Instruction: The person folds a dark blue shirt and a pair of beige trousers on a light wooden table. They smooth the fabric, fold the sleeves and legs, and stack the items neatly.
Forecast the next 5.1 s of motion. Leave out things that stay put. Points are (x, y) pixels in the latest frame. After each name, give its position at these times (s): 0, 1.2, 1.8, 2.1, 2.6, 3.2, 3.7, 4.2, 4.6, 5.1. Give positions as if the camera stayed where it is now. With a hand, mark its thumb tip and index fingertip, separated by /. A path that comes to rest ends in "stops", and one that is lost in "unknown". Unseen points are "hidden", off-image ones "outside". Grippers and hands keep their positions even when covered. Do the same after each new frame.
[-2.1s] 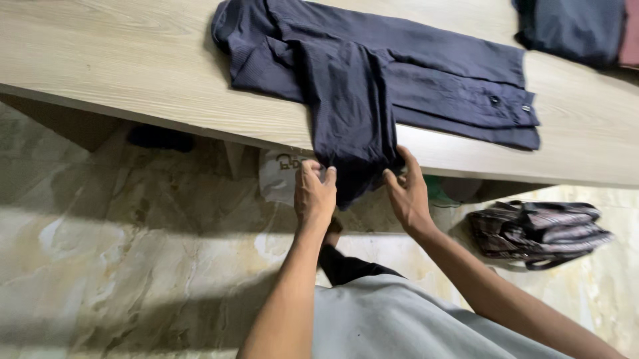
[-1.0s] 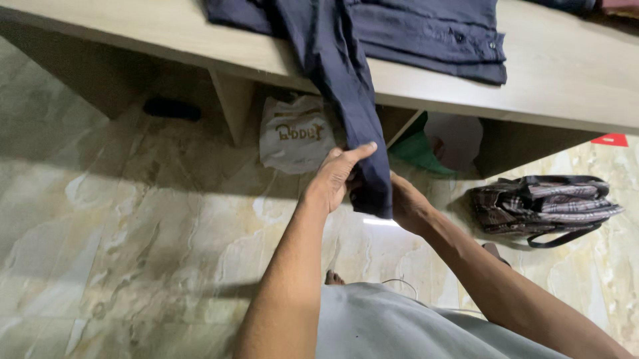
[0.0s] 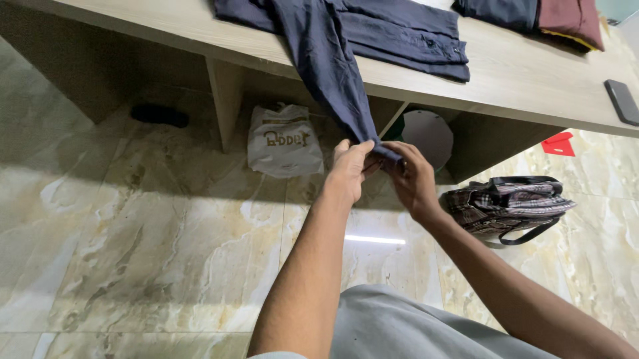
dark blue shirt: (334, 30) outside (350, 64) (341, 73) (333, 71) (334, 59) (327, 56) (334, 74) (319, 54) (315, 41)
left hand: (370, 142)/(366, 136) (337, 15)/(342, 11) (322, 18)/(312, 27) (307, 40)/(305, 39) (297, 11)/(276, 21) (360, 52)/(363, 34) (297, 28)/(290, 11) (340, 19)/(340, 6) (393, 38)/(396, 27) (408, 65)/(404, 58)
right hand: (385, 164)/(384, 144) outside (499, 48)/(496, 56) (509, 66)/(508, 74) (503, 75)/(501, 83) (410, 70)/(420, 58) (433, 81)/(442, 72) (489, 94)/(487, 105) (469, 73)/(461, 88) (446, 66)/(440, 73)

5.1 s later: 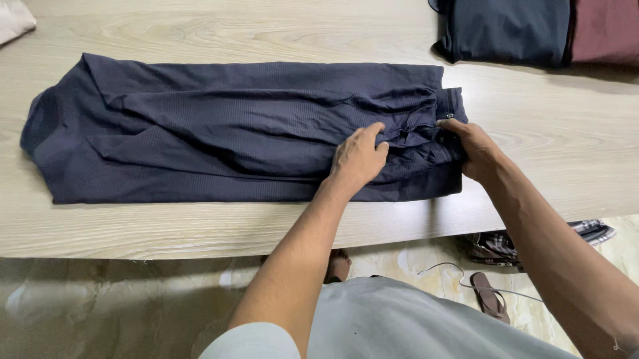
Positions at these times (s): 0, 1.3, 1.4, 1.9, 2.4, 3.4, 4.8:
dark blue shirt: (250, 132) (251, 154) (262, 154) (262, 140) (223, 134) (218, 133) (228, 136)
left hand: (384, 143)/(378, 126) (464, 143)/(476, 119) (464, 158)/(475, 132) (418, 86)/(411, 83) (327, 118)/(347, 130) (381, 117)/(373, 78) (388, 119)/(357, 102)
right hand: (440, 120)/(433, 128) (470, 171)/(451, 156) (468, 153)/(455, 138) (469, 79)/(438, 76) (369, 96)/(371, 80) (396, 110)/(383, 117) (419, 110)/(380, 117)

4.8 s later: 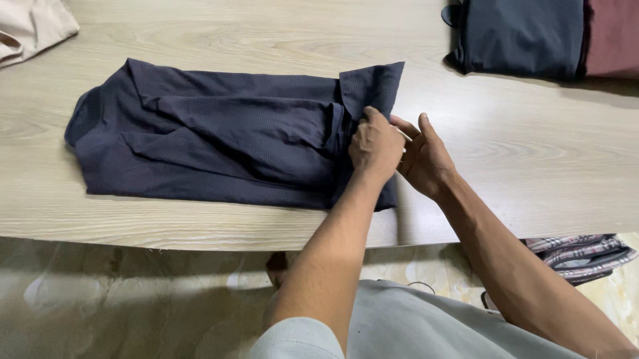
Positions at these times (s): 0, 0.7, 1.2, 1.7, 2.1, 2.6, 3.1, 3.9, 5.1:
dark blue shirt: (240, 135) (359, 117) (334, 109) (328, 119) (295, 123) (288, 127) (309, 137) (327, 133) (311, 119)
left hand: (394, 123)/(365, 107) (373, 65)/(372, 59) (292, 91)/(286, 78) (276, 114)/(271, 102) (305, 91)/(288, 63) (296, 112)/(282, 85) (333, 105)/(334, 87) (305, 100)/(277, 72) (345, 191)/(332, 138)
right hand: (425, 115)/(387, 122) (480, 126)/(448, 117) (403, 100)/(409, 93) (370, 112)/(388, 90) (375, 94)/(393, 73) (368, 123)/(379, 117) (378, 140)/(395, 152) (343, 89)/(353, 62) (382, 145)/(395, 138)

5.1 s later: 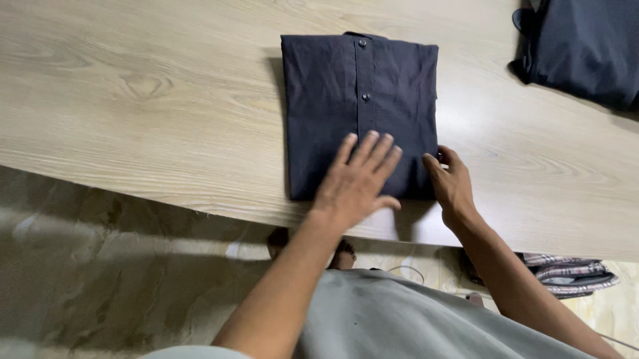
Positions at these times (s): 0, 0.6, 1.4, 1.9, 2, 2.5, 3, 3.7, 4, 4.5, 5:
dark blue shirt: (361, 118) (383, 119) (374, 93) (430, 132) (449, 142) (553, 192) (627, 186) outside outside outside outside
left hand: (390, 200)/(386, 144) (431, 169)/(422, 147) (349, 71)/(380, 59) (380, 79)/(431, 78) (400, 82)/(452, 88) (512, 103)/(518, 123) (566, 159)/(559, 116) (619, 103)/(608, 76) (619, 59)/(615, 29) (636, 112)/(627, 86) (614, 145)/(600, 138)
right hand: (428, 156)/(438, 150) (444, 165)/(429, 161) (385, 77)/(397, 30) (569, 118)/(487, 106) (546, 132)/(499, 126) (621, 187)/(594, 181) outside outside outside outside outside

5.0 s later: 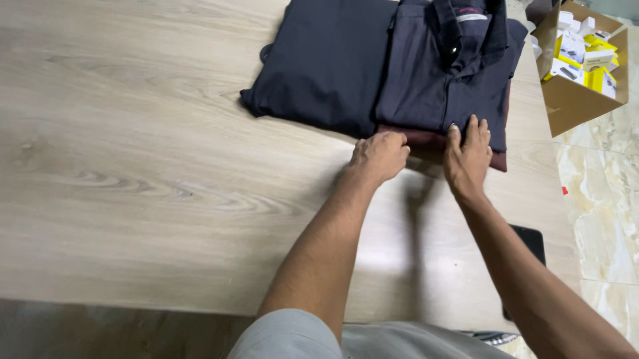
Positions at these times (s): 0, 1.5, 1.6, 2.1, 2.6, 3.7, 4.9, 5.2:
beige trousers: outside outside outside outside outside outside (69, 117) (81, 143)
left hand: (406, 149)/(403, 143) outside outside outside outside outside outside outside
right hand: (454, 125)/(476, 113) outside outside outside outside (149, 90)/(152, 80) (238, 173)/(259, 179) (230, 173)/(258, 190)

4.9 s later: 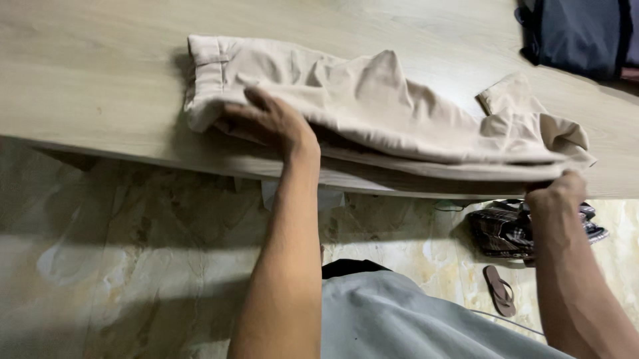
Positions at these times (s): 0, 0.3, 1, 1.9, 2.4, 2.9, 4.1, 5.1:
beige trousers: (374, 110) (390, 126) (384, 135) (353, 118) (349, 133) (323, 142) (322, 139) (319, 146)
left hand: (255, 93)/(229, 110) (261, 45)/(227, 60) (266, 39)/(249, 43) (296, 141)/(262, 121) (298, 158)/(261, 137) (401, 150)/(397, 133) (417, 130)/(412, 109) (420, 150)/(416, 120)
right hand: (563, 148)/(549, 155) (561, 148)/(558, 162) (520, 151)/(531, 140) (461, 177)/(481, 161) (487, 180)/(520, 173) (512, 170)/(526, 164) (530, 99)/(528, 88) (512, 113)/(515, 110)

